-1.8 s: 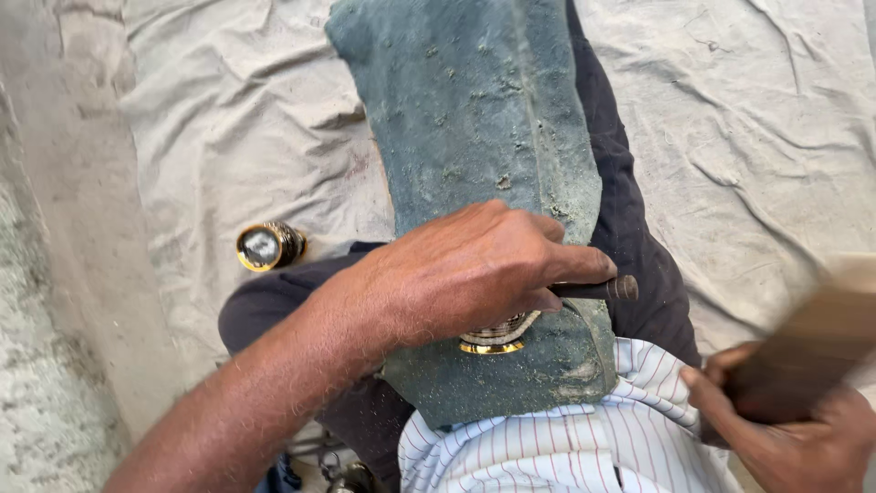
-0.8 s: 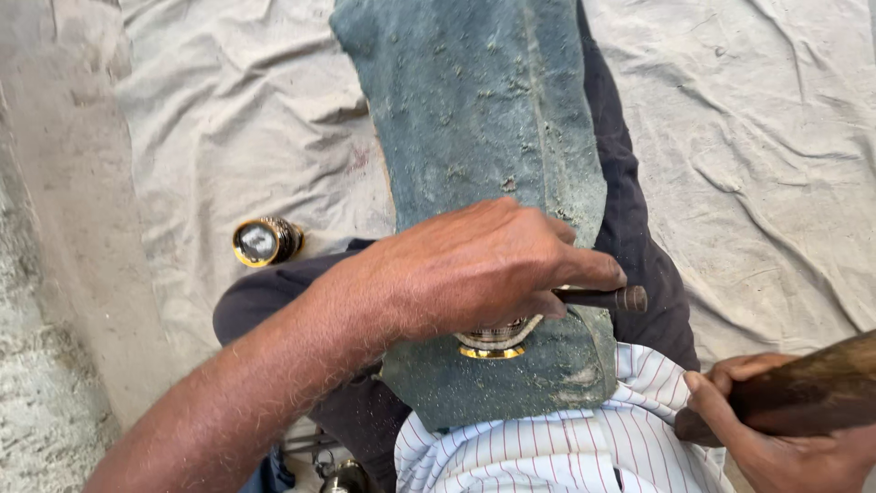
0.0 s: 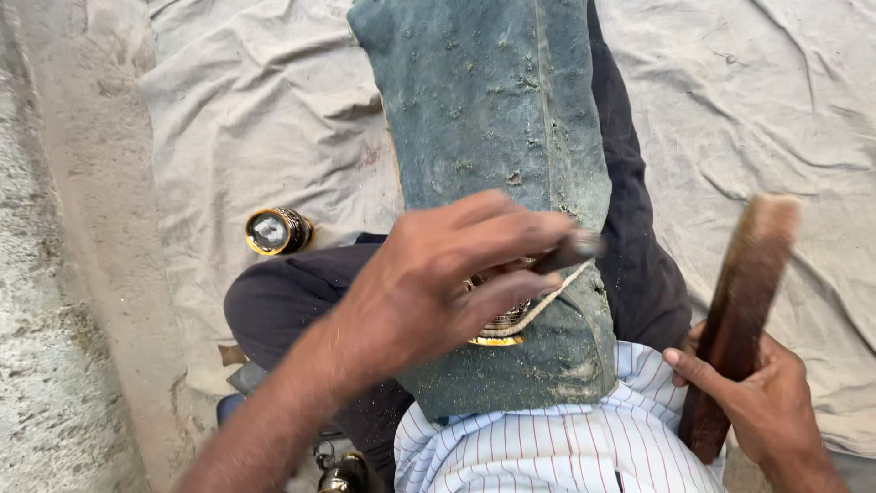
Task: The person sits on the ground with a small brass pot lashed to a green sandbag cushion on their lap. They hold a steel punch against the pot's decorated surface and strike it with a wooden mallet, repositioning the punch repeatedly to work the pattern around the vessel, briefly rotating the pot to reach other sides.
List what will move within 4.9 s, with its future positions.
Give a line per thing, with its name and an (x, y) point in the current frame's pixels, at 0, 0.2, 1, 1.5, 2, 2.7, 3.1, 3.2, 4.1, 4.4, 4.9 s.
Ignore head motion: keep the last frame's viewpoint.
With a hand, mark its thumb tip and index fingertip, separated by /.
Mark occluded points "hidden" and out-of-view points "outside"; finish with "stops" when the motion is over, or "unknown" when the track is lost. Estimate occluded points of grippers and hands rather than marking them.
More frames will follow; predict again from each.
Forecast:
wooden mallet: (736, 322) (711, 309) (649, 235) (587, 206) (643, 236) (737, 270) (714, 260) (800, 270) (707, 290) (746, 297) (789, 309)
steel punch: (561, 253) (483, 269) (462, 281) (468, 286) (454, 300) (589, 251) (594, 253) (596, 253) (597, 259) (596, 256) (598, 264)
left hand: (558, 290)/(578, 234) (514, 291)/(497, 261) (500, 290)/(475, 270) (501, 288)/(483, 273) (497, 291)/(472, 294) (571, 285)/(598, 230) (569, 285)/(603, 232) (567, 286)/(605, 233) (569, 286)/(609, 243) (561, 291)/(611, 237) (560, 304)/(616, 243)
right hand: (674, 362)/(690, 345) (681, 346)/(695, 311) (773, 235)/(734, 167) (722, 250)/(669, 156) (758, 256)/(727, 171) (675, 348)/(693, 319) (704, 322)/(721, 282) (706, 327)/(717, 291) (693, 362)/(707, 325) (700, 357)/(724, 319) (695, 362)/(719, 329)

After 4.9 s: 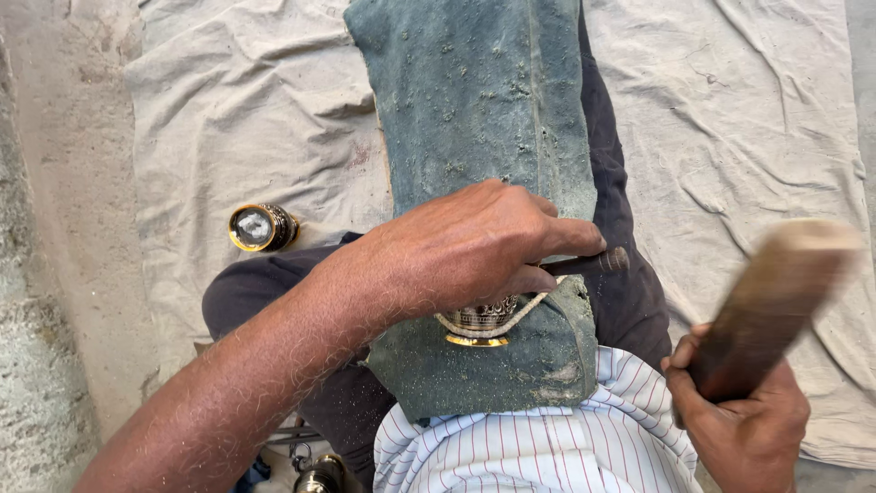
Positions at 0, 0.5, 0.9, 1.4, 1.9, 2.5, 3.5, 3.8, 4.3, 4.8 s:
wooden mallet: (764, 315) (724, 327) (785, 356) (796, 384) (797, 391) (736, 353) (682, 316) (780, 332) (785, 382) (728, 302)
steel punch: (586, 264) (584, 271) (584, 275) (586, 280) (586, 282) (584, 283) (590, 261) (586, 268) (590, 276) (487, 199)
left hand: (549, 303)/(604, 244) (548, 305)/(609, 248) (545, 302)/(605, 258) (541, 305)/(613, 262) (540, 306)/(609, 269) (536, 307)/(609, 271) (557, 290)/(613, 243) (550, 293)/(606, 255) (541, 297)/(603, 261) (487, 247)/(494, 190)
right hand: (675, 365)/(698, 333) (674, 374)/(696, 341) (674, 371)/(698, 351) (682, 379)/(709, 364) (683, 381)/(708, 368) (681, 376)/(705, 356) (670, 367)/(689, 336) (678, 354)/(701, 331) (687, 365)/(719, 355) (671, 345)/(690, 313)

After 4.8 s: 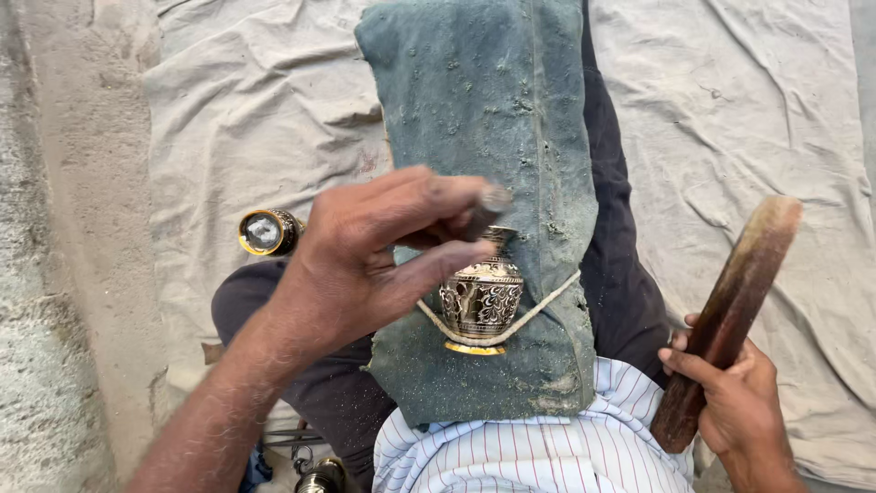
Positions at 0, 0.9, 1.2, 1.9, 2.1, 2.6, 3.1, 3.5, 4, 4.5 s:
wooden mallet: (725, 315) (600, 268) (602, 259) (622, 273) (647, 274) (710, 236) (628, 193) (615, 190) (595, 182) (590, 148)
steel punch: (485, 212) (425, 266) (422, 262) (427, 266) (440, 247) (463, 241) (467, 250) (454, 245) (460, 245) (460, 241)
engraved brass pot: (482, 292) (488, 284) (482, 284) (485, 280) (500, 283) stops
left hand: (484, 257)/(491, 204) (443, 301)/(435, 257) (437, 293)/(435, 257) (442, 300)/(437, 262) (459, 286)/(447, 243) (495, 262)/(470, 245) (503, 264)/(477, 233) (493, 261)/(465, 240) (494, 263)/(465, 223) (493, 258)/(463, 215)
right hand: (669, 355)/(689, 324) (551, 366)/(551, 319) (554, 360)/(554, 308) (572, 360)/(571, 305) (590, 345)/(598, 296) (670, 347)/(692, 287) (742, 226)/(707, 129) (738, 195)/(697, 112) (725, 207)/(676, 119) (714, 197)/(677, 121)

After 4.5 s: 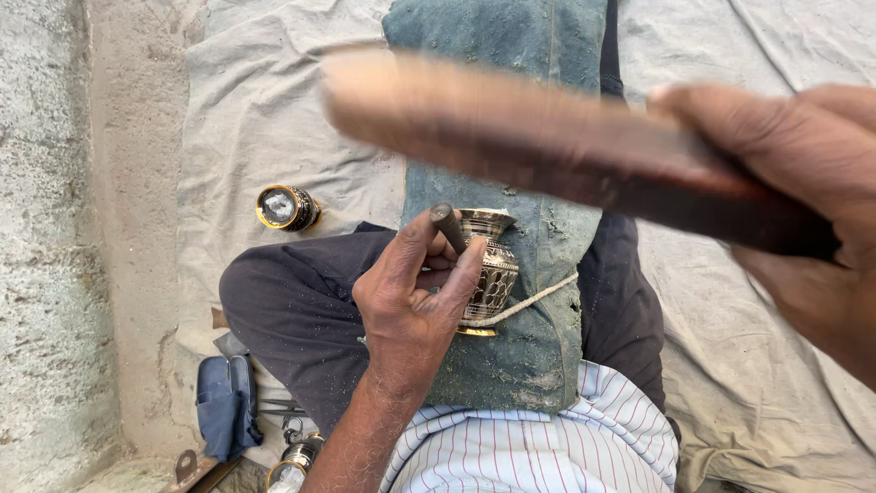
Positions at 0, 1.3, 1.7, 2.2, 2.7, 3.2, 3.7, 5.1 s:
wooden mallet: (582, 151) (610, 117) (616, 170) (606, 125) (648, 132) (625, 137) (743, 217) (694, 253)
steel punch: (449, 229) (458, 229) (460, 232) (464, 236) (481, 228) (482, 236) (538, 220) (549, 227)
left hand: (480, 250)/(454, 204) (481, 248)/(462, 211) (487, 253)/(467, 214) (494, 252)/(469, 223) (503, 254)/(481, 216) (509, 259)/(499, 216) (529, 258)/(540, 204) (530, 260)/(554, 201)
right hand: (698, 209)/(665, 130) (718, 214)/(685, 146) (736, 216)/(701, 152) (729, 224)/(688, 148) (675, 229)/(644, 146) (688, 237)/(693, 145) (691, 339)/(712, 284) (731, 314)/(737, 260)

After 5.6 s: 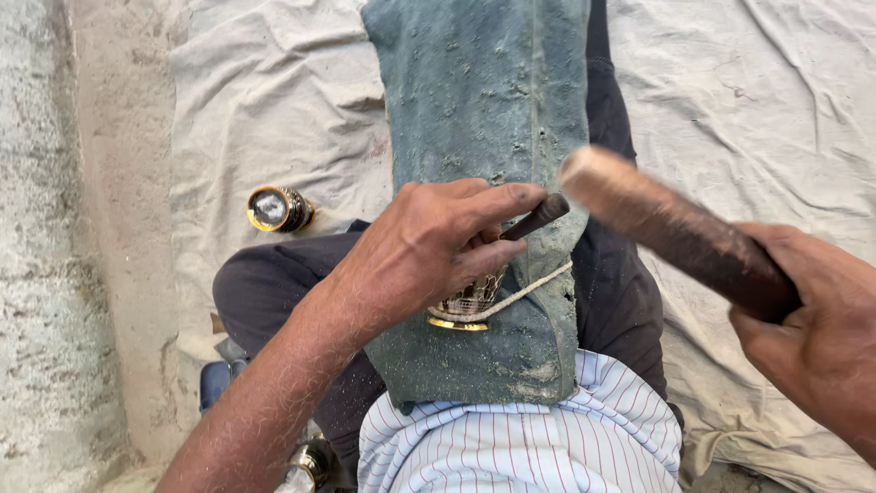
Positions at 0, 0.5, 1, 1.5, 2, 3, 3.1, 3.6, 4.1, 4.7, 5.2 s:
wooden mallet: (682, 236) (803, 182) (727, 202) (689, 213) (684, 251) (709, 308) (750, 264) (713, 143) (681, 187) (691, 228) (795, 205)
steel punch: (535, 219) (533, 220) (530, 234) (521, 221) (518, 241) (444, 215) (450, 211) (459, 215) (460, 224) (465, 232) (463, 239)
left hand: (517, 251)/(538, 197) (515, 258)/(538, 198) (516, 268)/(533, 216) (510, 259)/(521, 215) (499, 277)/(531, 219) (451, 260)/(450, 199) (454, 258)/(452, 191) (461, 264)/(461, 193) (458, 267)/(464, 203) (454, 273)/(469, 208) (449, 279)/(473, 217)
right hand: (736, 300)/(739, 252) (735, 278)/(755, 228) (740, 290)/(745, 235) (751, 276)/(757, 232) (664, 350)/(711, 314) (677, 348)/(699, 307) (684, 342)/(721, 292) (759, 248)/(754, 181) (763, 249)/(756, 188) (781, 284)/(776, 213) (794, 301)/(787, 231)

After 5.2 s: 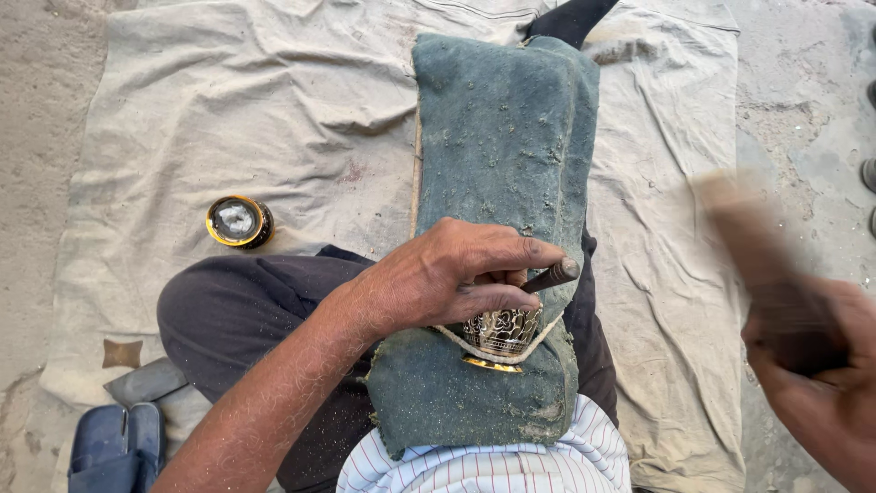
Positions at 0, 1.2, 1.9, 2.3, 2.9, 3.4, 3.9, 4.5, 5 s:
wooden mallet: (769, 274) (837, 297) (808, 298) (715, 313) (736, 272) (703, 271) (788, 258) (789, 281) (832, 286)
steel punch: (550, 277) (556, 291) (565, 280) (565, 289) (570, 264) (568, 265) (573, 272) (572, 282) (575, 287)
left hand: (530, 313)/(565, 258) (535, 318)/(574, 273) (545, 314)/(587, 259) (543, 320)/(585, 270) (553, 303)/(575, 246) (553, 302)/(579, 239) (551, 308)/(588, 253) (553, 316)/(592, 262) (554, 317)/(596, 267)
right hand: (767, 343)/(766, 292) (756, 360)/(761, 315) (754, 360)/(771, 318) (760, 357)/(777, 310) (757, 343)/(763, 304) (747, 334)/(752, 284) (754, 351)/(761, 310) (744, 361)/(747, 308) (748, 359)/(745, 312)

